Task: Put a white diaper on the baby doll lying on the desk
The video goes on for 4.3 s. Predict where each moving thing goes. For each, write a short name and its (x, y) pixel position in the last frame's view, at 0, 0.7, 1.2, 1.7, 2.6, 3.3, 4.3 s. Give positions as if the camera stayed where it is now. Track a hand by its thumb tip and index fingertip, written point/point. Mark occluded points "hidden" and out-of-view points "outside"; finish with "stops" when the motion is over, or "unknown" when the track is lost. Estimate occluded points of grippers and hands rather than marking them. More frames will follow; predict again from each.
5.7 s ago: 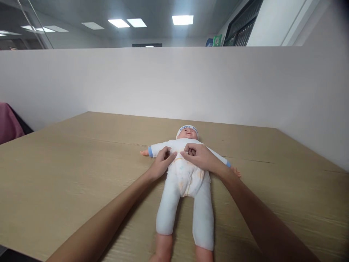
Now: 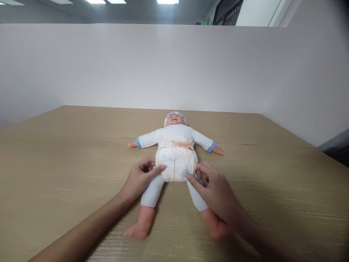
white diaper with orange print: (176, 161) (178, 163) (179, 165) (178, 166) (176, 168) (177, 165) (176, 162)
left hand: (166, 166)/(162, 167) (193, 155)/(189, 143) (196, 157)/(193, 146) (195, 157)/(190, 142) (197, 159)/(190, 139) (199, 154)/(190, 135) (153, 142)/(146, 137)
right hand: (188, 174)/(197, 181) (189, 144)/(194, 151) (201, 141)/(204, 149) (188, 140)/(193, 148) (196, 160)/(187, 149) (206, 156)/(197, 140) (199, 145)/(201, 141)

